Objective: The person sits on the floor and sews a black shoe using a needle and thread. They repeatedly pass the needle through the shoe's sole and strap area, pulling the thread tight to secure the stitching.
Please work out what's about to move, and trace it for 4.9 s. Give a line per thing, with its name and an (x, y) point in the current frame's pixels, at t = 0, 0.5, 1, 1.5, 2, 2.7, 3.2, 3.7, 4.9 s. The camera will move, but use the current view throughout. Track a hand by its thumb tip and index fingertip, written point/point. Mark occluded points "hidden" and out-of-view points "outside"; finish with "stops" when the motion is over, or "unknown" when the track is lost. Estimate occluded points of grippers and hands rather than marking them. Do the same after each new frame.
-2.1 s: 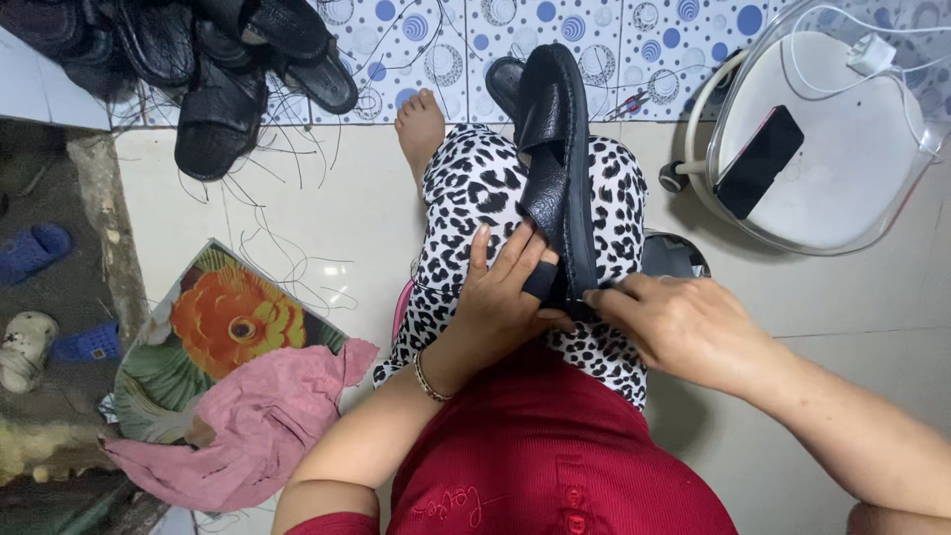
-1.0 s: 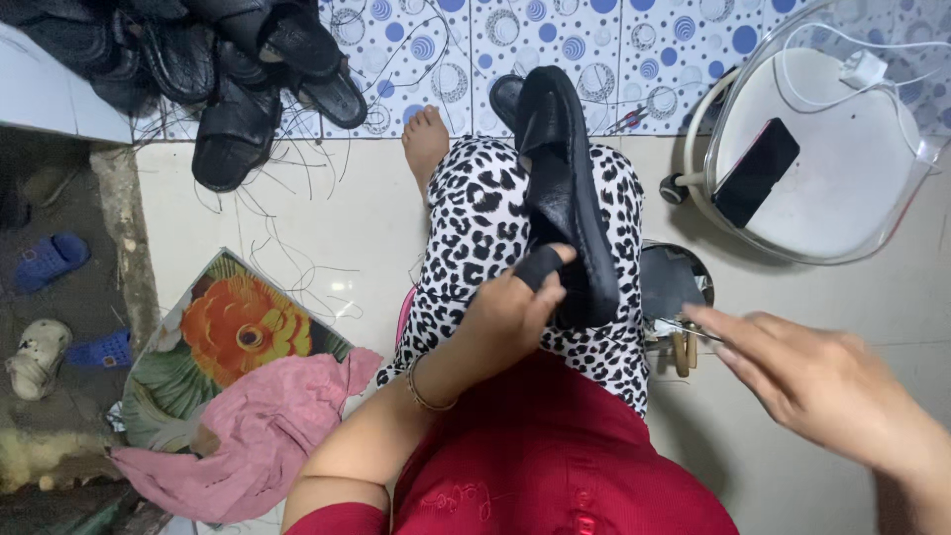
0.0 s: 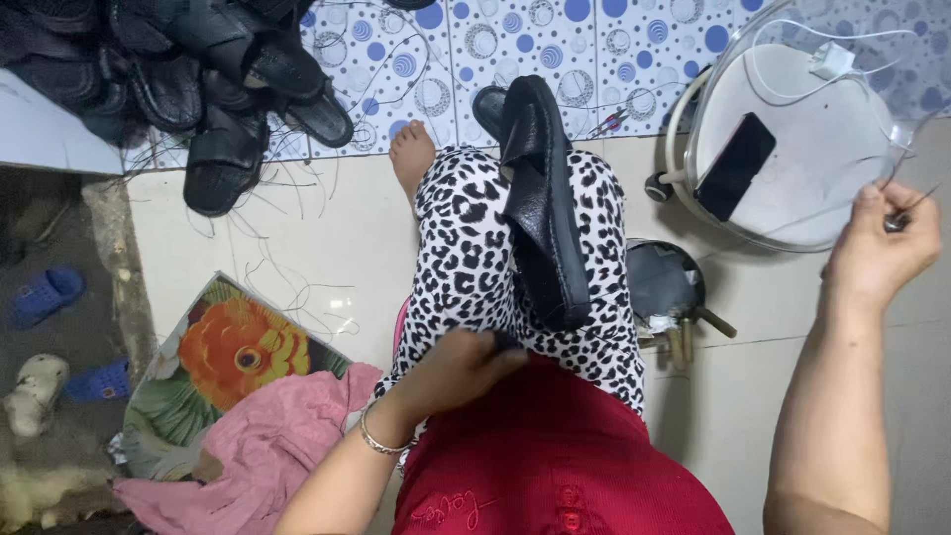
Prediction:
black cross-strap sandal: (544, 201) (544, 201) (540, 187) (550, 204) (628, 167) (617, 174) (611, 177) (616, 181) (550, 206)
wooden-handled stitching awl: (896, 221) (650, 326) (647, 294) (670, 265) (684, 246) (683, 246) (685, 245) (693, 245) hidden
black sewing thread: (918, 201) (448, 267) (424, 261) (403, 257) (459, 325) (380, 270) hidden hidden hidden
left hand: (521, 354)/(499, 366) (344, 219)/(387, 209) (567, 308)/(543, 263) (381, 299)/(399, 330) (387, 302)/(401, 335) (321, 293)/(347, 317) (449, 288)/(431, 266) (524, 319)/(519, 306) (508, 303)/(473, 248)
right hand: (864, 192)/(871, 193) (618, 307)/(592, 327) (605, 271)/(594, 302) (552, 255)/(576, 184) (645, 245)/(683, 185) (644, 243)/(676, 183) (647, 243)/(674, 183) (652, 246)/(677, 186) (648, 293)/(628, 253)

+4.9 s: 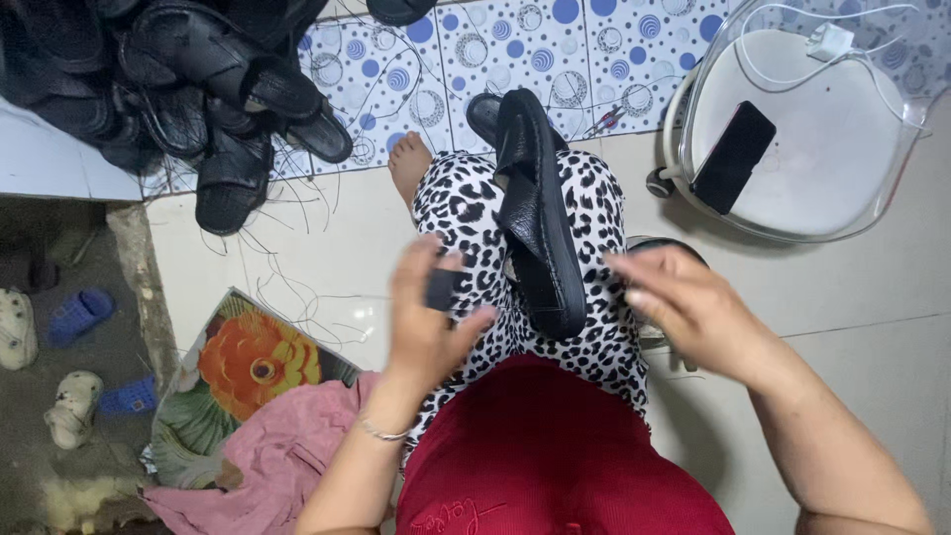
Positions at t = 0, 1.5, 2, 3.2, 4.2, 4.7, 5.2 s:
wooden-handled stitching awl: hidden (576, 294) (576, 298) (659, 333) (638, 312) (625, 300) (585, 303)
black sewing thread: hidden (535, 307) (554, 305) (529, 327) (411, 285) hidden hidden
left hand: (494, 306)/(456, 254) (547, 318)/(537, 298) (553, 308)/(552, 298) (511, 319)/(519, 283) (335, 236)/(369, 239) (514, 339)/(513, 300) (371, 276)/(346, 248)
right hand: (632, 290)/(610, 251) (582, 300)/(585, 295) (587, 303)/(575, 290) (561, 321)/(554, 315) (591, 266)/(586, 300) (575, 307)/(574, 267) (612, 315)/(571, 295)

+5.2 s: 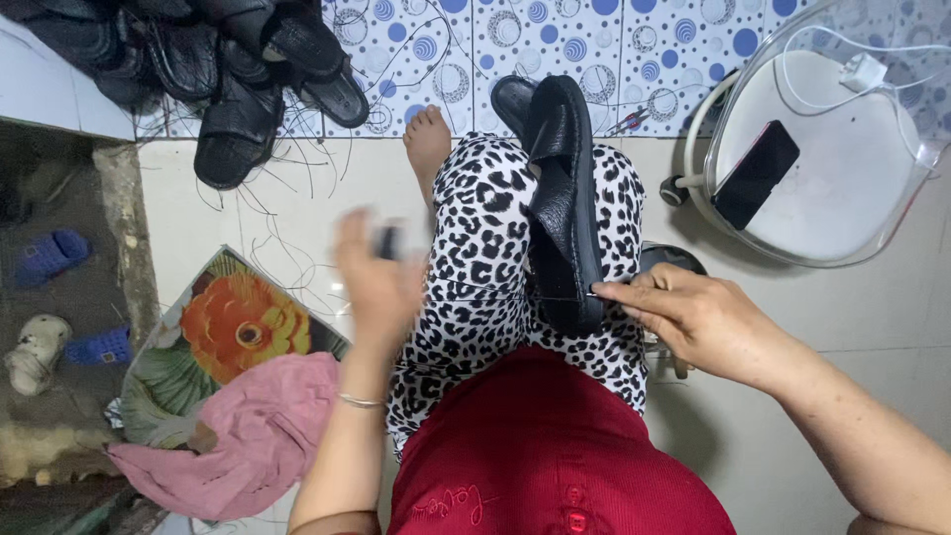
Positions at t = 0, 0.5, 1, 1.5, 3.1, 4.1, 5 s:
black cross-strap sandal: (565, 205) (563, 188) (566, 189) (564, 211) (564, 211) (535, 225) (538, 225)
wooden-handled stitching awl: (612, 300) (628, 292) (588, 296) (592, 297) hidden (553, 349) (555, 343)
black sewing thread: hidden hidden hidden (548, 295) (429, 299) hidden hidden
left hand: (388, 248)/(364, 216) (599, 326)/(568, 246) (589, 330)/(567, 255) (563, 306)/(567, 286) (362, 286)/(370, 282) (520, 365)/(475, 387) (545, 360)/(499, 368)
right hand: (638, 316)/(599, 291) (642, 319)/(596, 291) (593, 293)/(589, 288) (603, 298)/(596, 288) outside (564, 357)/(538, 331) (554, 349)/(539, 340)

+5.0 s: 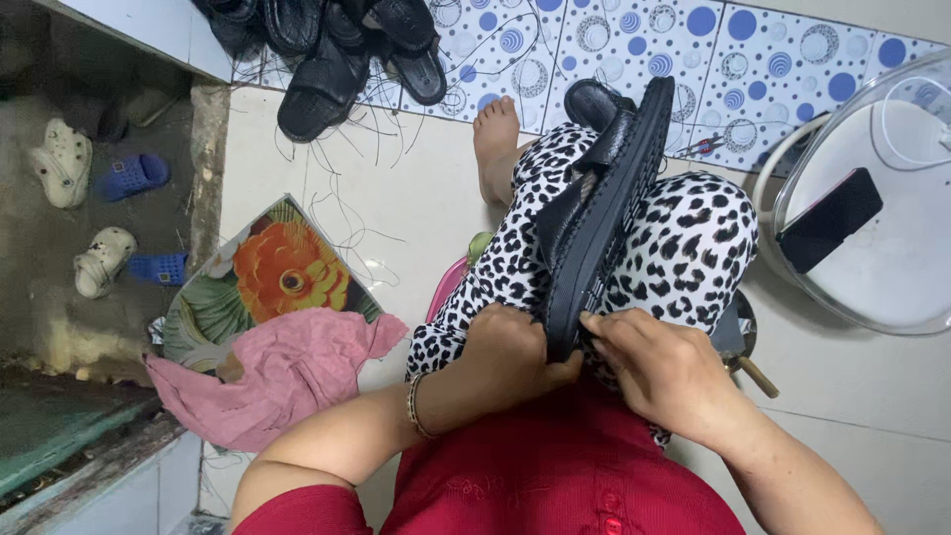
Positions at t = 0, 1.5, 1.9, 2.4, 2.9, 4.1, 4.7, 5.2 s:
black cross-strap sandal: (602, 220) (600, 218) (600, 211) (603, 257) (587, 264) (579, 264) (585, 253) (585, 256)
wooden-handled stitching awl: (597, 336) (631, 334) (612, 314) (610, 356) (594, 364) (590, 375) (600, 365) hidden
left hand: (580, 355)/(533, 353) (582, 352)/(535, 349) (582, 343)/(532, 339) (519, 321)/(523, 318) (493, 390)/(507, 375) (564, 378)/(557, 307) (577, 358)/(555, 273) (573, 364)/(561, 284)
right hand: (595, 341)/(582, 330) (600, 331)/(592, 313) (590, 321)/(607, 270) (593, 357)/(611, 318) (578, 369)/(584, 327) (596, 392)/(580, 343) (610, 360)/(581, 340) (701, 383)/(688, 419)

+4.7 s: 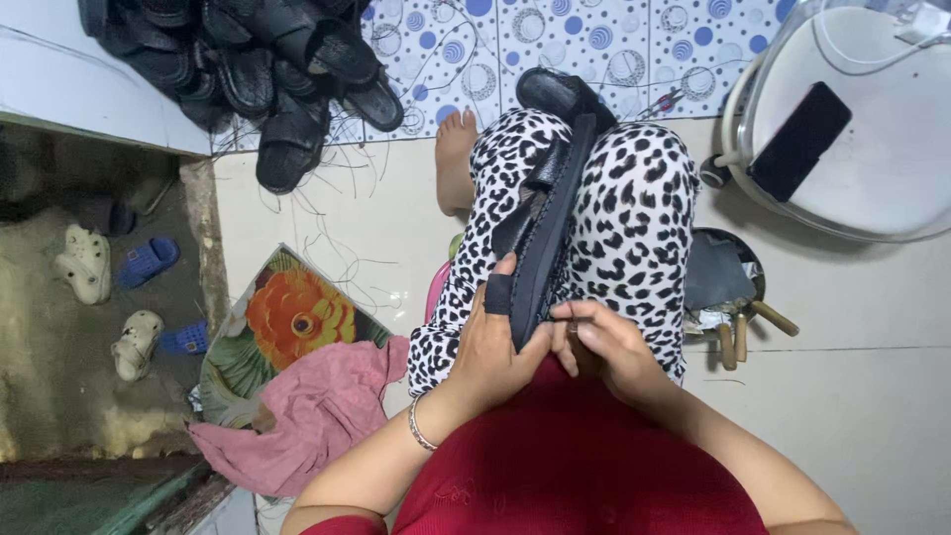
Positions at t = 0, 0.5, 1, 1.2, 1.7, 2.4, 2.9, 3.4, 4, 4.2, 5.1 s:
black cross-strap sandal: (544, 227) (547, 231) (550, 225) (560, 222) (563, 212) (409, 132) (257, 93) (335, 152) (335, 152) (335, 152) (341, 145)
wooden-handled stitching awl: (576, 330) hidden hidden hidden hidden (766, 298) (736, 258) (741, 265) (746, 262) (743, 257) (708, 241)
left hand: (550, 327)/(508, 251) (550, 335)/(520, 260) (562, 346)/(514, 309) (571, 342)/(535, 328) (569, 344)/(546, 322) (445, 259)/(425, 233) (302, 171)/(267, 149) (354, 127)/(326, 123) (415, 238)/(396, 237) (387, 207)/(378, 210) (298, 155)/(307, 140)
right hand: (585, 324)/(554, 311) (684, 327)/(680, 367) (940, 373)/(919, 357) (633, 325)/(629, 279) (648, 337)/(624, 392) (736, 261)/(724, 254) (703, 228)/(694, 222) (711, 233)/(704, 224) (719, 226)/(711, 221) (717, 222)/(709, 217) (689, 204)/(686, 203)

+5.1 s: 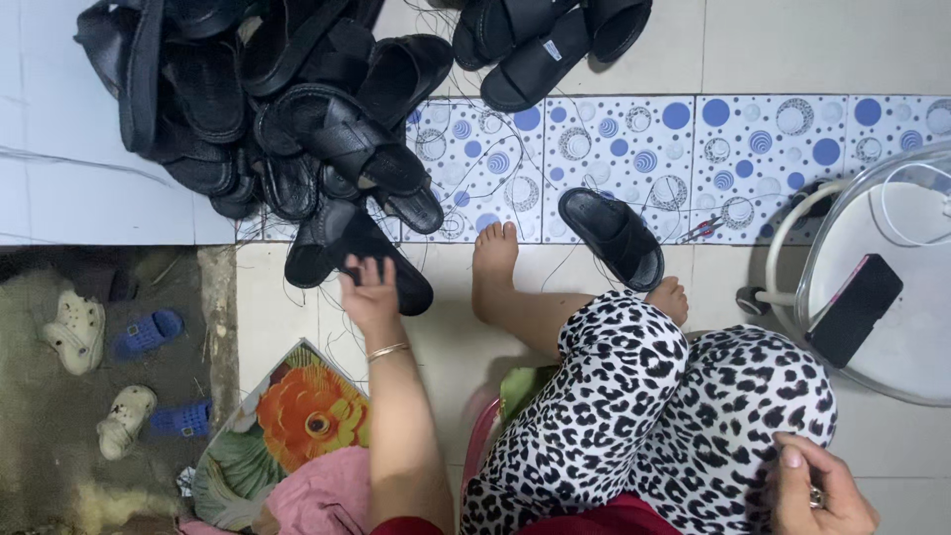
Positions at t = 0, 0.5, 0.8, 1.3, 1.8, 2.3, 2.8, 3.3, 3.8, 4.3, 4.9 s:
black cross-strap sandal: (379, 256) (191, 58) (203, 75) stops
black cross-strap sandal: (612, 238) (612, 238) (612, 238) (621, 236) (681, 189) outside (719, 436) (720, 446) (732, 446) (736, 474) (715, 476)
wooden-handled stitching awl: (814, 496) (807, 498) (823, 507) (845, 530) (883, 482) outside hidden hidden hidden hidden hidden
left hand: (337, 274)/(347, 257) (293, 95)/(305, 125) (533, 226)/(517, 232) (609, 259)/(618, 245) (646, 210)/(629, 196) outside (714, 520)/(728, 499) (701, 532)/(676, 530) outside (359, 428)/(349, 457) (342, 386)/(318, 407)
right hand: (791, 446)/(783, 436) (788, 448)/(776, 438) (803, 461)/(792, 450) (821, 488)/(797, 480) (859, 450)/(846, 424) outside/(830, 525) (734, 456)/(750, 423) (720, 466)/(750, 425) (774, 426)/(763, 380) (733, 506)/(767, 411) (744, 482)/(732, 400)

